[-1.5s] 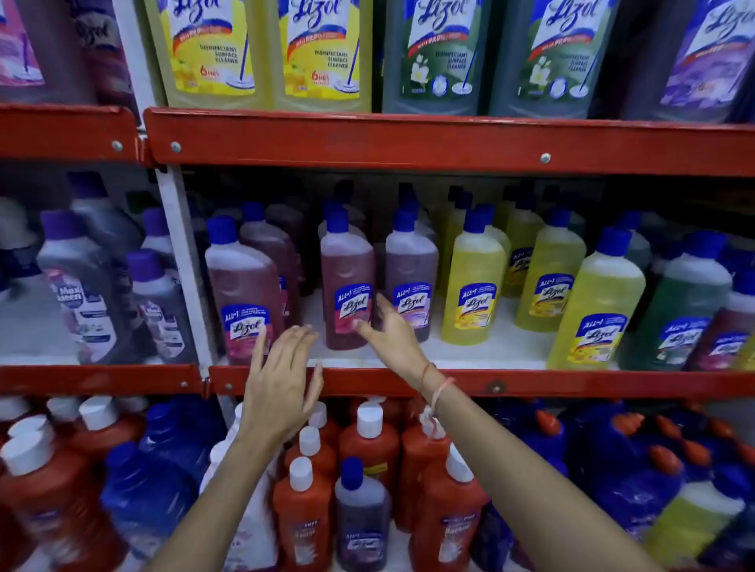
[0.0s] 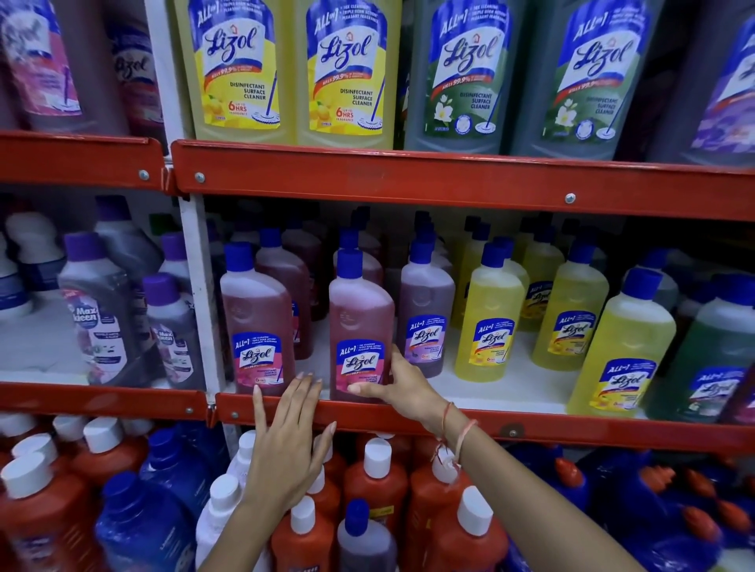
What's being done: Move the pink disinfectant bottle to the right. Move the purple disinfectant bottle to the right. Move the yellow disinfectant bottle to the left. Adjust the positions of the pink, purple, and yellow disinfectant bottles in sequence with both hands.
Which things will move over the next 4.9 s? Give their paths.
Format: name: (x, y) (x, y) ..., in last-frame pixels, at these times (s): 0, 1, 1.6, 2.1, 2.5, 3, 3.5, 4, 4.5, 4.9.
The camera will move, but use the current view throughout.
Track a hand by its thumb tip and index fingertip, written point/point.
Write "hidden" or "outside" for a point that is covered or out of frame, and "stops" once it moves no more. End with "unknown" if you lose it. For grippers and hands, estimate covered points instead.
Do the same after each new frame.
small purple Lizol disinfectant bottle: (425, 314) (424, 314) (435, 336) stops
small yellow Lizol disinfectant bottle: (491, 317) (491, 317) (491, 317) (491, 317) (493, 316) (503, 336) (512, 341) stops
left hand: (332, 422)/(318, 383) (333, 423)/(321, 385) (333, 424)/(320, 386) (335, 424)/(320, 386) (335, 424)/(320, 387) (336, 425)/(321, 388) (334, 427)/(319, 390) (301, 361)/(313, 344) (299, 355)/(321, 340) (303, 353)/(323, 339)
right hand: (347, 388)/(370, 354) (408, 349)/(430, 331) (429, 386)/(442, 350) (473, 370)/(491, 345) (482, 344)/(498, 327) (496, 366)/(499, 344) (503, 378)/(528, 342) (431, 348)/(406, 341) (388, 346)/(367, 351) (394, 347)/(370, 353)

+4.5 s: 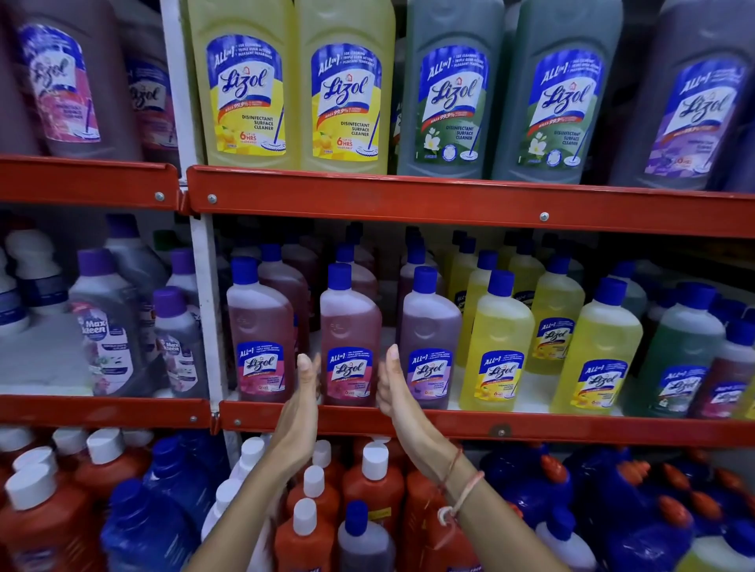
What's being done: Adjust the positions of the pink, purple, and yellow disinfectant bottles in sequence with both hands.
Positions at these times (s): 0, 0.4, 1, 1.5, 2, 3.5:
small purple Lizol disinfectant bottle: (428, 342) (428, 342) (428, 342) (433, 341) (436, 342) (444, 344)
small yellow Lizol disinfectant bottle: (499, 346) (499, 346) (499, 346) (499, 346) (499, 346) (516, 346)
left hand: (305, 359)/(321, 347) (309, 357)/(323, 346) (367, 374)/(381, 371) (403, 351)/(418, 352) (402, 350)/(408, 351) (499, 351)/(521, 356)
right hand: (385, 351)/(364, 358) (391, 352)/(367, 360) (465, 371)/(454, 364) (467, 358)/(447, 358) (470, 355)/(444, 365) (558, 358)/(532, 345)

